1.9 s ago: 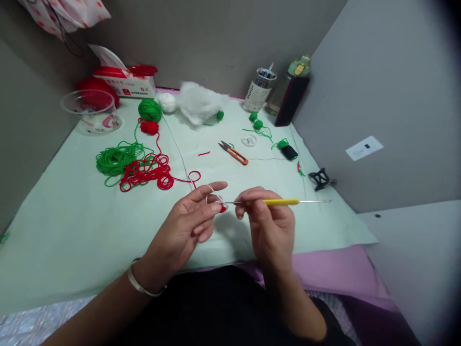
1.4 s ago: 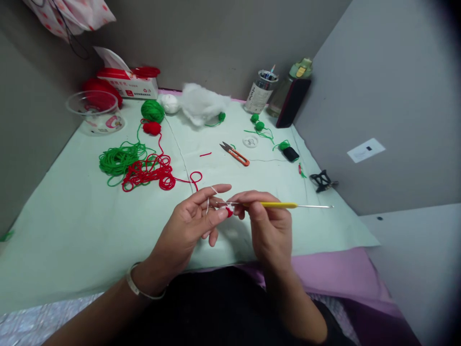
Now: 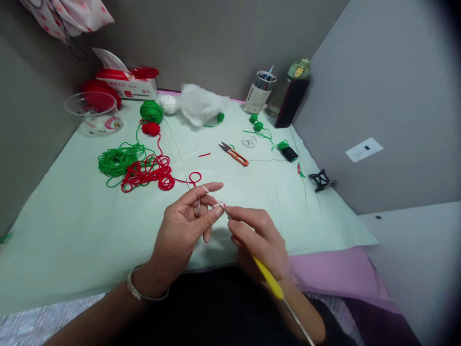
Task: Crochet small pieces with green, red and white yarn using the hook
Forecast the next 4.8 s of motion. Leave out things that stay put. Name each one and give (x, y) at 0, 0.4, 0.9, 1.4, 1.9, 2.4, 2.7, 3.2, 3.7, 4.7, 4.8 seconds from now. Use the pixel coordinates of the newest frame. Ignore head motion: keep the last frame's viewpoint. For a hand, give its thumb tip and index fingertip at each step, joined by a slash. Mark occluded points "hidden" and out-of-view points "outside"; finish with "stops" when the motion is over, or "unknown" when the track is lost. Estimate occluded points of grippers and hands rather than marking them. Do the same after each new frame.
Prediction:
yellow-handled crochet hook: (264, 270) (264, 265) (278, 222) (274, 219) (271, 217) (275, 207) (273, 202) (268, 201) stops
small red and white crochet piece: (222, 206) (220, 205) (222, 204) (225, 212) (232, 211) (223, 209) (226, 214) (224, 219) (232, 211) (250, 219) (252, 223)
left hand: (226, 204)/(222, 185) (223, 206)/(219, 183) (225, 206)/(220, 180) (231, 205)/(231, 187) (234, 210)/(235, 189) (235, 211)/(228, 179) (234, 211)/(228, 180) (231, 216)/(239, 193) (237, 211)/(231, 186) (176, 187)/(172, 195) (150, 171)/(148, 178)
right hand: (232, 232)/(223, 222) (228, 230)/(221, 219) (249, 209)/(236, 210) unknown

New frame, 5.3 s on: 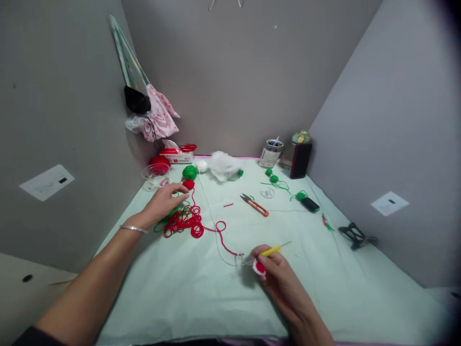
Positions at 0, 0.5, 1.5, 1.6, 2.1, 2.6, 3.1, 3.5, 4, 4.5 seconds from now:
yellow-handled crochet hook: (269, 252) (270, 251) (268, 252) (268, 252) (271, 252) (270, 252) (271, 251) (272, 251) (259, 246) (274, 254)
small red and white crochet piece: (259, 267) (260, 268) (258, 267) (259, 267) (262, 269) (261, 269) (261, 268) (261, 267) (248, 267) (266, 276)
loose bundle of green yarn: (170, 215) (170, 215) (126, 136) (150, 132) (246, 205) (246, 205) (231, 203) (228, 204) (230, 205) (222, 198)
left hand: (188, 194)/(188, 195) (181, 186)/(180, 181) (131, 127)/(121, 131) (148, 120)/(140, 122) (221, 185)/(220, 178) (221, 195)/(221, 191) (215, 134)/(214, 142) (234, 154)/(236, 162) (242, 165)/(242, 170) (222, 182)/(221, 165)
right hand: (258, 255)/(255, 255) (258, 254)/(254, 255) (257, 253)/(253, 256) (256, 253)/(252, 256) (260, 255)/(256, 257) (259, 254)/(255, 257) (258, 254)/(254, 256) (259, 254)/(255, 254) (244, 251)/(240, 254) (262, 259)/(256, 262)

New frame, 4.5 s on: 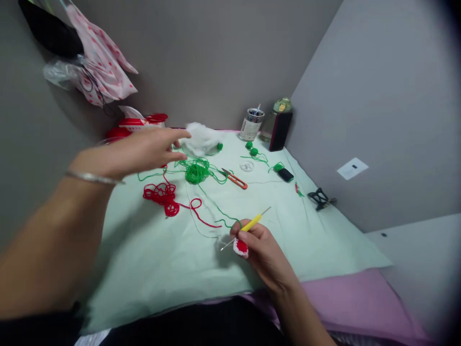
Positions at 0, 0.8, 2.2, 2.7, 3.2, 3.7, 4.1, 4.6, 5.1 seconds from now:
yellow-handled crochet hook: (250, 225) (240, 239) (237, 240) (242, 234) (251, 221) (245, 218) (260, 232) (269, 270) (277, 230)
small red and white crochet piece: (241, 247) (236, 270) (237, 269) (238, 262) (236, 240) (240, 232) (232, 234) (232, 244) (227, 243)
left hand: (193, 153)/(190, 131) (223, 232)/(221, 239) (220, 223)/(229, 208) (225, 230)/(233, 237) (223, 217)/(224, 210) (229, 220)/(226, 205) (233, 226)/(230, 207) (235, 233)/(234, 212) (230, 233)/(232, 213)
right hand: (238, 232)/(232, 234) (228, 253)/(222, 249) (227, 254)/(220, 253) (230, 246)/(225, 247) (234, 225)/(230, 214) (236, 220)/(228, 210) (236, 225)/(236, 211) (239, 240)/(234, 233) (260, 226)/(255, 229)

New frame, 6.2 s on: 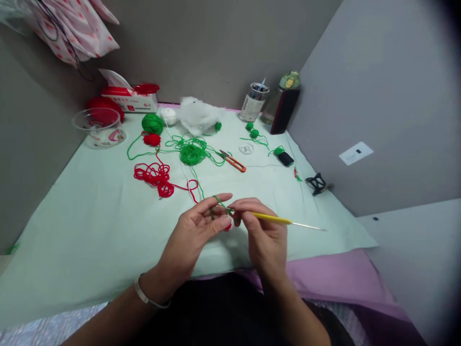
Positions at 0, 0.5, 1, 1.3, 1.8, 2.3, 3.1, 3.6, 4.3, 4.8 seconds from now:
yellow-handled crochet hook: (270, 218) (275, 208) (284, 227) (286, 231) (291, 226) (291, 231) (279, 254) (276, 217) (274, 217) (270, 217)
small red and white crochet piece: (228, 224) (225, 223) (224, 221) (224, 221) (228, 223) (227, 224) (227, 222) (231, 222) (228, 229) (227, 238)
left hand: (236, 215)/(233, 195) (231, 220)/(232, 202) (231, 220)/(232, 203) (232, 218)/(233, 206) (235, 222)/(233, 199) (231, 221)/(232, 203) (233, 222)/(233, 203) (228, 214)/(228, 200) (227, 218)/(231, 204) (225, 217)/(231, 209)
right hand: (243, 211)/(235, 208) (259, 207)/(247, 214) (253, 221)/(239, 222) (253, 224)/(240, 224) (263, 219)/(252, 221) (258, 224)/(245, 227) (242, 231)/(231, 229) (255, 213)/(247, 215) (253, 220)/(244, 224) (250, 226)/(240, 235)

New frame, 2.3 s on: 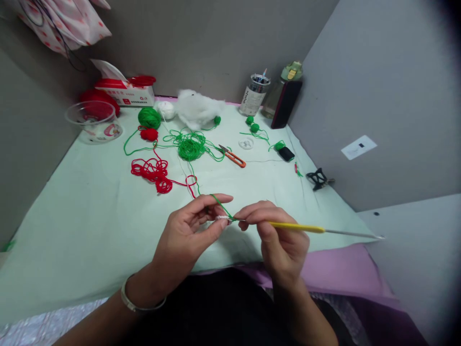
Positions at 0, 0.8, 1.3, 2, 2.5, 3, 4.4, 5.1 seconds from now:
yellow-handled crochet hook: (292, 227) (280, 251) (276, 213) (275, 213) (270, 212) (264, 212) (254, 272) (286, 215)
small red and white crochet piece: (225, 220) (226, 218) (230, 219) (227, 226) (226, 235) (225, 231) (227, 220) (224, 224)
left hand: (230, 217)/(231, 198) (232, 218)/(232, 199) (227, 210)/(227, 196) (226, 215)/(230, 200) (224, 213)/(230, 205) (215, 202)/(218, 198) (230, 216)/(226, 184) (229, 220)/(228, 190)
right hand: (258, 220)/(245, 224) (241, 228)/(230, 226) (255, 209)/(247, 211) (253, 216)/(243, 220) (249, 222)/(239, 232) (241, 218)/(231, 229) (229, 232)/(222, 225) (261, 215)/(249, 217)

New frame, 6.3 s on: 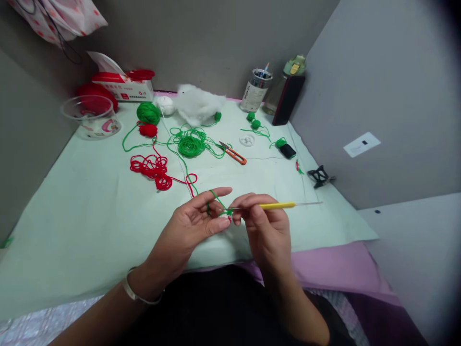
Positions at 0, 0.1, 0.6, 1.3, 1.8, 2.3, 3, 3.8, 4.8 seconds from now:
yellow-handled crochet hook: (274, 206) (276, 205) (288, 218) (255, 272) (267, 229) (274, 208) (276, 205) (289, 212) (265, 271)
left hand: (233, 218)/(230, 190) (232, 218)/(231, 190) (230, 216)/(229, 191) (232, 214)/(232, 189) (231, 213)/(226, 188) (231, 213)/(232, 192) (232, 218)/(232, 193) (232, 216)/(232, 194) (222, 204)/(224, 190)
right hand: (252, 206)/(242, 207) (255, 205)/(246, 208) (257, 216)/(244, 220) (232, 228)/(220, 223) (234, 218)/(224, 213) (248, 204)/(237, 203) (252, 205)/(243, 205) (261, 212)/(247, 217) (235, 232)/(228, 220)

